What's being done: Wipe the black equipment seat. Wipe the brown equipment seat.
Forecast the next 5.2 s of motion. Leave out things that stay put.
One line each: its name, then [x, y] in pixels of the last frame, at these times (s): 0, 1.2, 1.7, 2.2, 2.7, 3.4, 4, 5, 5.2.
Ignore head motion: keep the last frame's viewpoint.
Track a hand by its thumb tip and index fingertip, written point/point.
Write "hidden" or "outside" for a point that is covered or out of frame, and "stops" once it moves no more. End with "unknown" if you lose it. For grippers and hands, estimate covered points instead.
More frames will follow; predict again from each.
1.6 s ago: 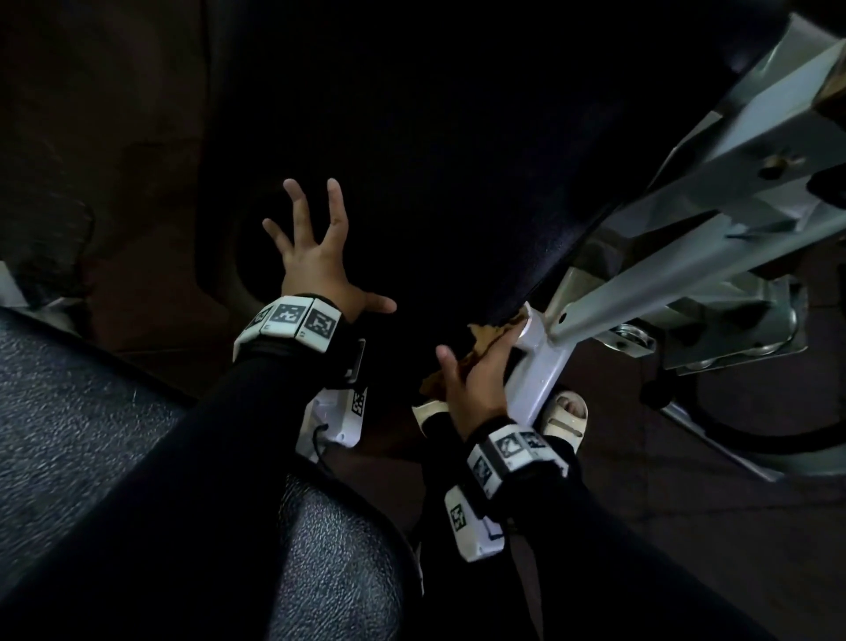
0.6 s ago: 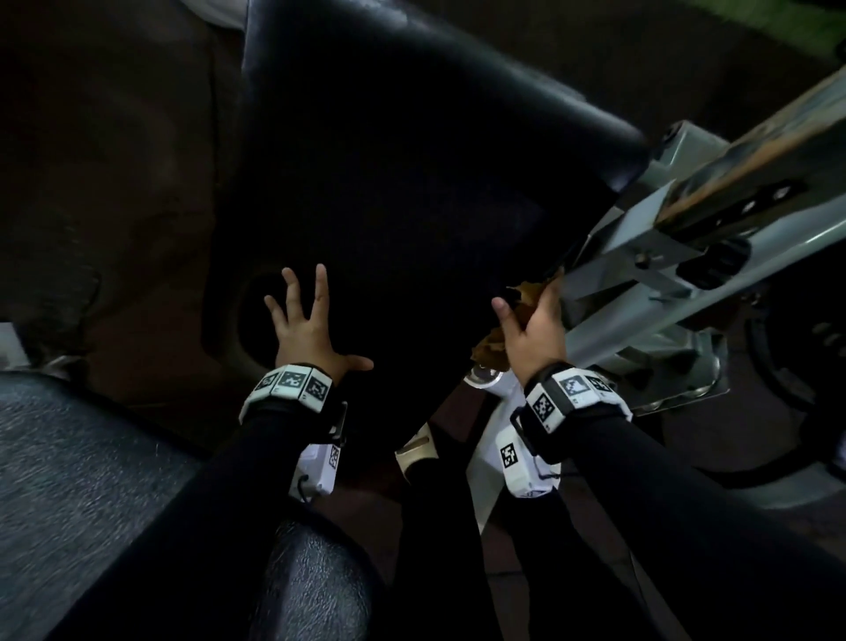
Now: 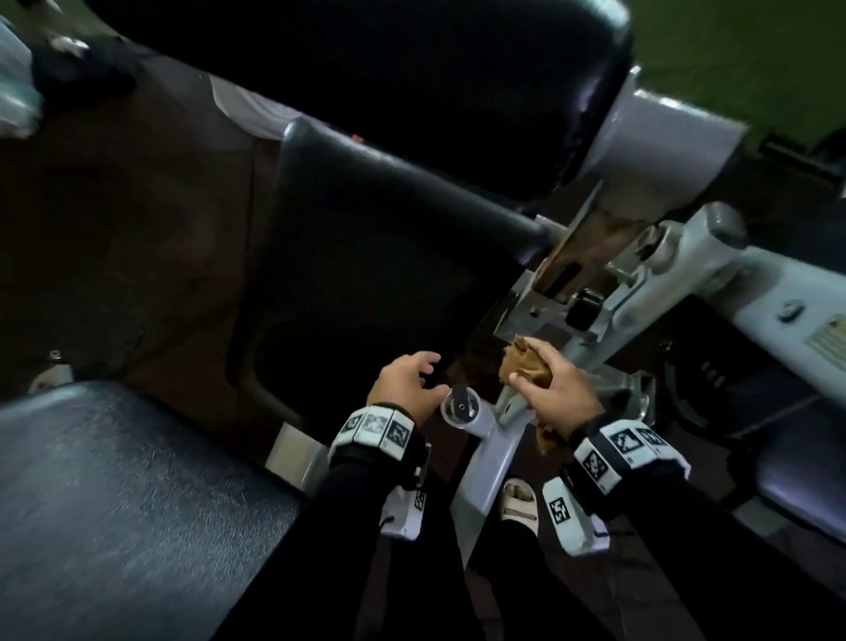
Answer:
yellow-brown cleaning cloth: [526, 365] [638, 545] outside outside outside hidden hidden hidden hidden
left hand: [448, 388]/[440, 358] [521, 570]/[488, 510] outside outside outside outside unknown
right hand: [509, 376]/[514, 339] [614, 583]/[603, 525] outside outside outside unknown

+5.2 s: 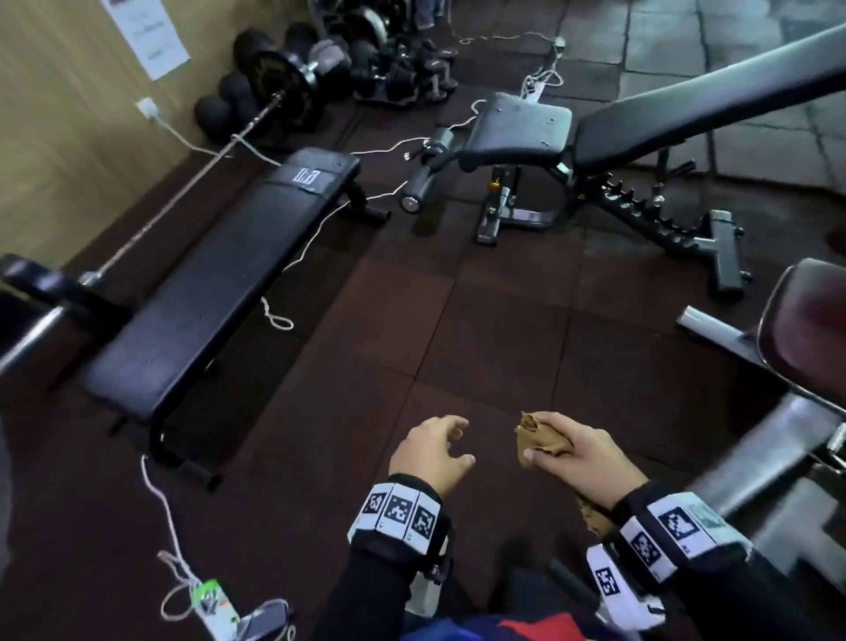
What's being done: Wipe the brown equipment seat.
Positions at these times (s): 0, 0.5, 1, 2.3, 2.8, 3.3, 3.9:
yellow-brown cleaning cloth: [542, 441] [601, 357] [760, 301] outside outside outside outside
left hand: [473, 454]/[470, 421] [532, 347]/[540, 326] [681, 282]/[695, 266] outside outside stops
right hand: [527, 457]/[526, 426] [581, 363]/[589, 338] [731, 306]/[756, 282] outside outside outside outside

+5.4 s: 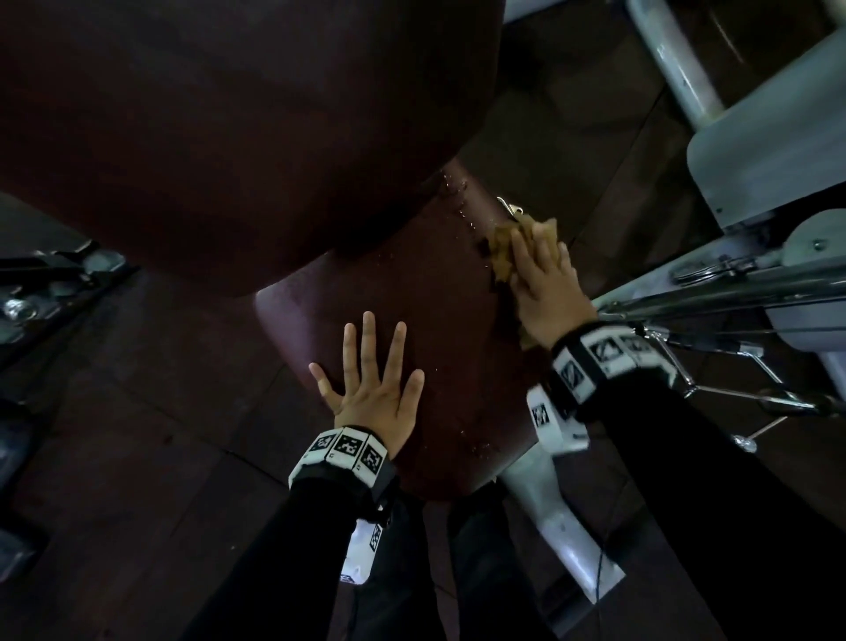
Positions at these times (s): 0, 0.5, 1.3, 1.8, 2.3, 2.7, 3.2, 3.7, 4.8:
yellow-brown cleaning cloth: [520, 250] [415, 260] [421, 271] [453, 191] [494, 360] [463, 349] [455, 453] [396, 386] [431, 364]
left hand: [417, 369]/[398, 322] [418, 368]/[399, 321] [418, 368]/[399, 321] [417, 369]/[398, 322] [411, 377]/[399, 326] [356, 363]/[362, 319] [348, 361]/[362, 318] [346, 357]/[360, 316] [472, 402]/[433, 338]
right hand: [514, 274]/[515, 229] [433, 301]/[407, 257] [440, 313]/[413, 269] [453, 232]/[440, 183] [511, 412]/[486, 366] [452, 397]/[445, 346] [491, 498]/[444, 466] [415, 424]/[378, 390] [490, 387]/[549, 338]

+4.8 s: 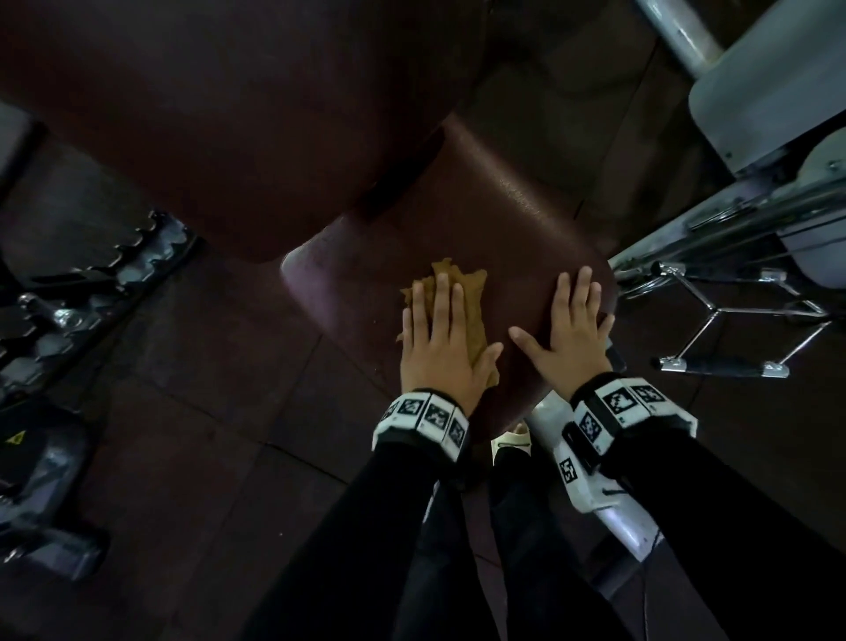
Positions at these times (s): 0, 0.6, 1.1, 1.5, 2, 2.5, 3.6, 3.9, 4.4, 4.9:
yellow-brown cleaning cloth: [452, 311] [335, 303] [395, 243] [347, 320] [483, 299] [464, 283] [539, 212] [498, 176] [580, 256] [591, 277]
left hand: [495, 342]/[452, 286] [379, 314]/[322, 290] [423, 260]/[391, 222] [384, 330]/[335, 314] [477, 291]/[459, 252] [404, 278]/[392, 234] [418, 280]/[396, 235] stops
right hand: [511, 329]/[564, 276] [509, 332]/[561, 276] [510, 332]/[560, 277] [509, 332]/[560, 276] [519, 327]/[560, 277] [451, 311]/[442, 266] [532, 177]/[515, 156] [490, 141]/[478, 127] [570, 220]/[558, 200] [585, 249]/[580, 219]

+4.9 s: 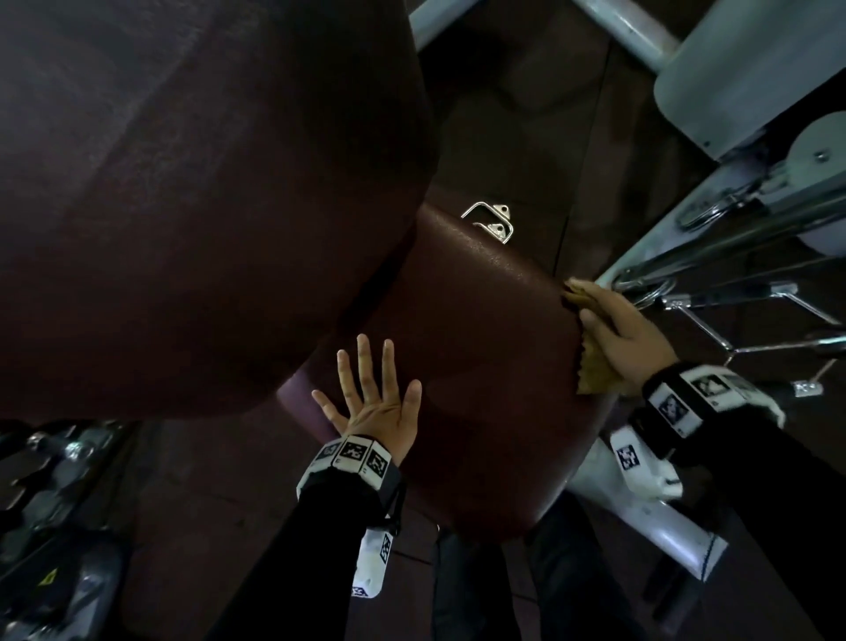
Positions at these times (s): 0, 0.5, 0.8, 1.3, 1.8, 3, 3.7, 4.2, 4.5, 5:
yellow-brown cleaning cloth: [594, 341] [612, 359] [616, 368] [593, 431] [558, 484] [512, 432] [452, 523] [345, 443] [388, 480] [303, 401]
left hand: [416, 382]/[388, 339] [418, 382]/[388, 340] [417, 380]/[388, 340] [417, 382]/[388, 338] [417, 382]/[388, 340] [570, 456]/[504, 426] [467, 518]/[421, 529] [362, 440]/[313, 449] [409, 469]/[353, 472] [311, 388]/[262, 385]
right hand: [582, 314]/[571, 282] [602, 333]/[610, 323] [605, 351]/[622, 328] [584, 423]/[621, 390] [537, 481]/[596, 452] [581, 415]/[567, 363] [581, 415]/[569, 364] [558, 424]/[566, 363] stops

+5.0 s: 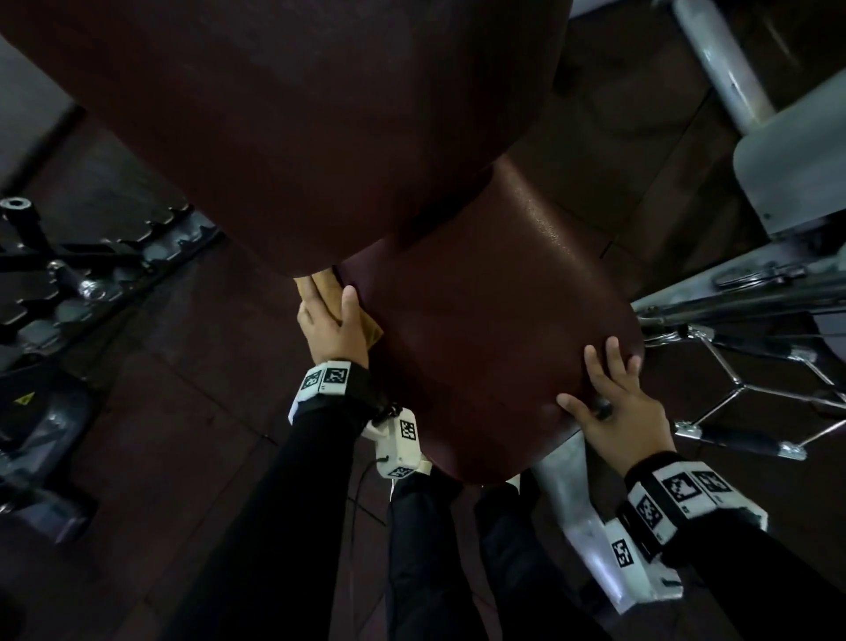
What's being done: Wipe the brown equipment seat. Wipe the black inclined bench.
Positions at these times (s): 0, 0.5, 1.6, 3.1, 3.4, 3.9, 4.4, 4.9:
yellow-brown cleaning cloth: [333, 299] [384, 390] [567, 485] outside outside outside outside outside
left hand: [346, 287]/[301, 270] [406, 408]/[364, 371] [600, 544]/[561, 457] outside outside outside outside outside
right hand: [562, 399]/[587, 347] [564, 398]/[585, 346] [794, 552]/[787, 441] outside outside outside outside outside

